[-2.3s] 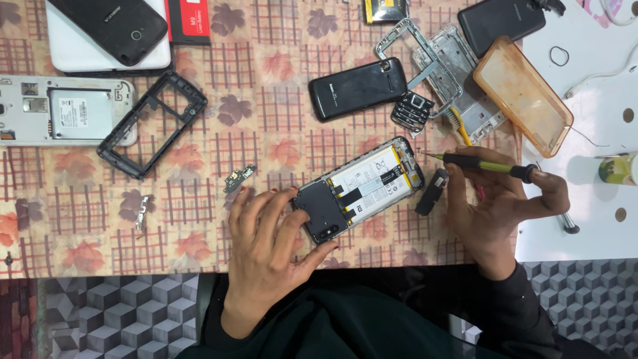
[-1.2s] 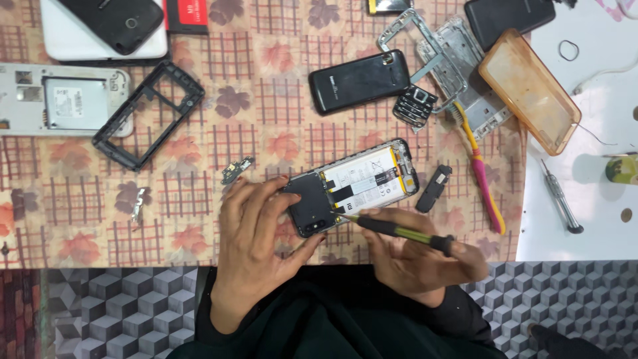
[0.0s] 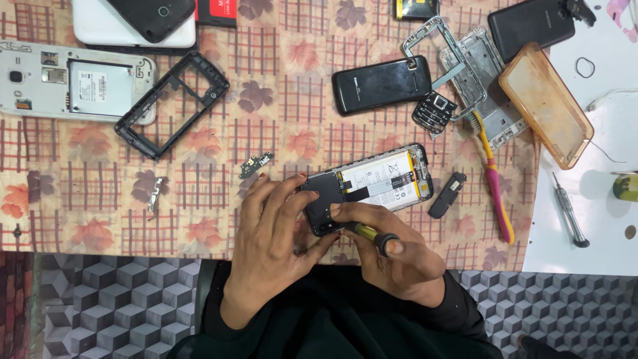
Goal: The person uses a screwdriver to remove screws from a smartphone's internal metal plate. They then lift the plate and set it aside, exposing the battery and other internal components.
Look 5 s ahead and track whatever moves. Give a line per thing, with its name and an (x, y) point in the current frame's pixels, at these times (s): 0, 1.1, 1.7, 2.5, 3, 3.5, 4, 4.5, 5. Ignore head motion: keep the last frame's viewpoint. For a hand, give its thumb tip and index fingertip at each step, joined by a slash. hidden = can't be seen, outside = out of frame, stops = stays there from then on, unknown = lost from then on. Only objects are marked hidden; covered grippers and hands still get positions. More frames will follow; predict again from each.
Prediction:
opened smartphone with exposed battery: (365, 189) (363, 188) (366, 187) (345, 199) stops
black and yellow-green screwdriver: (367, 232) (347, 244) (368, 228) (469, 208) (434, 215) (435, 218) (431, 215) (484, 197) (483, 195)
small black speaker cover plate: (447, 194) (447, 194) (447, 194) (440, 203) (401, 212) (400, 210) (395, 210) stops
left hand: (334, 237)/(309, 192) (333, 236)/(309, 191) (335, 233)/(317, 195) (309, 229)/(313, 185) (393, 238)/(396, 186) (391, 238)/(396, 186) (392, 232)/(395, 196) stops
right hand: (344, 231)/(386, 234) (347, 248)/(333, 216) (381, 233)/(351, 210) (423, 229)/(463, 173) (393, 245)/(436, 177) (397, 236)/(440, 174) (407, 225)/(419, 186) (466, 189)/(486, 186) (468, 189)/(486, 184)

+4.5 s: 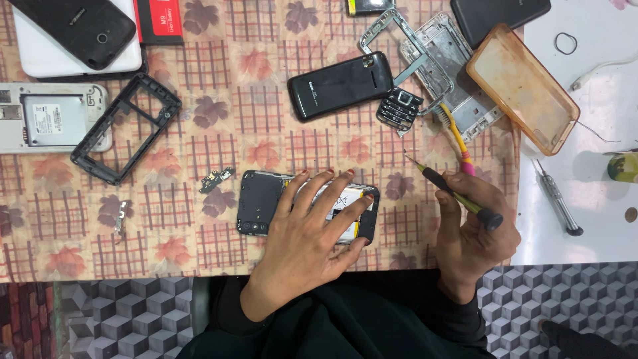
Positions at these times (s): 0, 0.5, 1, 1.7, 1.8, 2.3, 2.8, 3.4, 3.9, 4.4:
black and yellow-green screwdriver: (457, 193) (456, 191) (462, 223) (434, 219) (431, 217) (433, 220) (433, 219) (431, 218) (437, 224) (432, 222)
left hand: (364, 242)/(365, 200) (363, 241)/(364, 199) (363, 240)/(365, 195) (370, 239)/(366, 195) (371, 241)/(365, 196) (370, 243)/(365, 196) (371, 243)/(366, 196) (367, 242)/(356, 208) stops
right hand: (439, 185)/(457, 182) (440, 185)/(458, 180) (444, 216)/(509, 210) (407, 223)/(484, 218) (405, 219)/(481, 215) (412, 219)/(483, 217) (407, 220)/(484, 218) (405, 220)/(482, 218) (413, 227)/(493, 226) (402, 225)/(482, 226)

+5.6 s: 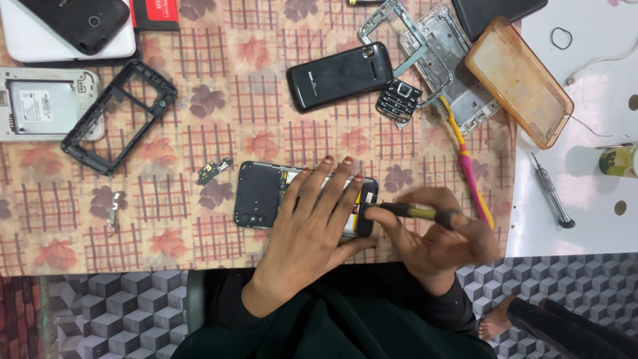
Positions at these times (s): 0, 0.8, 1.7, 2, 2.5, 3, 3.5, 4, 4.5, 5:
opened smartphone with exposed battery: (306, 198) (308, 202) (309, 206) (315, 205) (329, 206) (324, 199) stops
black and yellow-green screwdriver: (417, 211) (407, 239) (427, 230) (409, 253) (434, 246) (435, 229) (461, 217) (447, 219) (427, 219) (431, 223)
left hand: (372, 245)/(356, 183) (373, 246)/(362, 183) (377, 249)/(363, 185) (379, 248)/(367, 184) (395, 246)/(381, 184) (390, 242)/(372, 177) stops
right hand: (376, 212)/(448, 213) (372, 225)/(429, 228) (404, 227)/(461, 236) (383, 253)/(428, 254) (400, 226)/(460, 243) (404, 226)/(465, 238) (446, 213)/(511, 224) (426, 214)/(489, 222) (413, 224)/(456, 225) (422, 226)/(473, 223)

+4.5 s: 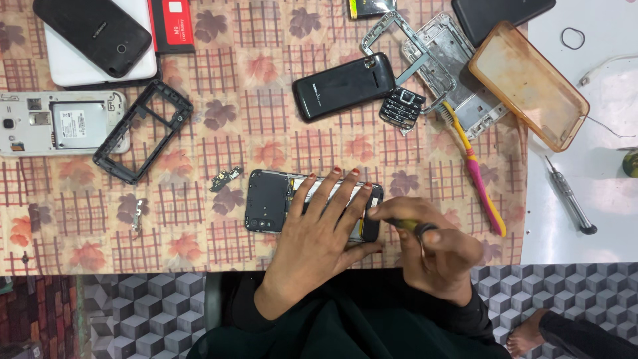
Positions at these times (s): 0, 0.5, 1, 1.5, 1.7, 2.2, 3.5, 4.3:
opened smartphone with exposed battery: (314, 205) (315, 206) (315, 206) (315, 207) (314, 206) (314, 208) (353, 213) (372, 224)
black and yellow-green screwdriver: (407, 224) (416, 229) (420, 224) (418, 223) (428, 223) (487, 229) (453, 233) (380, 202)
small black speaker cover plate: (372, 213) (372, 213) (372, 213) (372, 213) (372, 213) (372, 206) (324, 155) (324, 155)
small green circuit board: (226, 178) (226, 178) (226, 178) (226, 178) (226, 178) (226, 178) (252, 194) (250, 193)
left hand: (380, 252)/(366, 187) (379, 250)/(365, 186) (381, 250)/(362, 188) (385, 249)/(369, 184) (381, 247)/(372, 186) (379, 214)/(379, 199) (348, 211)/(313, 182) (343, 258)/(330, 198)
right hand: (398, 230)/(431, 230) (410, 232)/(455, 229) (410, 229)/(461, 231) (401, 237)/(457, 228) (425, 225)/(475, 235) (485, 230)/(561, 256) (447, 232)/(500, 260) (374, 207)/(412, 203)

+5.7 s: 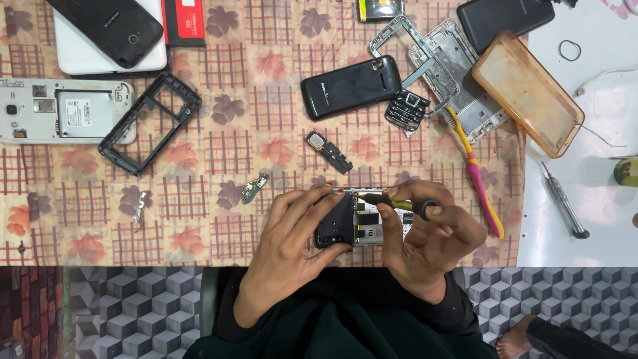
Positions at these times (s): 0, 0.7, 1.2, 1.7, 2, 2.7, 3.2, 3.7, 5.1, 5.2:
black and yellow-green screwdriver: (396, 203) (387, 200) (391, 204) (399, 203) (393, 203) (400, 204) (404, 195) (398, 221) (373, 239) (379, 241)
right hand: (380, 206)/(432, 212) (377, 206)/(418, 206) (382, 212)/(426, 216) (385, 210)/(434, 214) (378, 210)/(427, 212) (382, 205)/(436, 207) (390, 198)/(439, 214) (378, 221)/(437, 226) (355, 248)/(397, 240) (357, 240)/(399, 239)

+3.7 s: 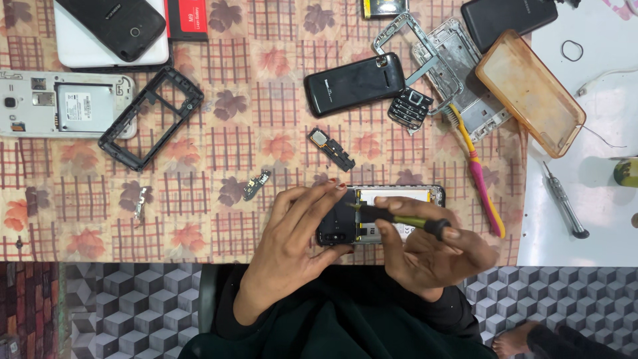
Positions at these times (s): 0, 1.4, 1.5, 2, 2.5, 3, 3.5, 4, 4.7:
black and yellow-green screwdriver: (401, 219) (375, 237) (381, 239) (378, 234) (376, 236) (386, 232) (378, 239) (386, 233) (389, 230)
right hand: (380, 219)/(441, 224) (356, 246)/(400, 239) (359, 238)/(402, 237) (363, 237)/(410, 235) (357, 252)/(409, 238) (370, 236)/(423, 232) (367, 240)/(408, 241) (374, 234)/(417, 230) (371, 230)/(418, 226)

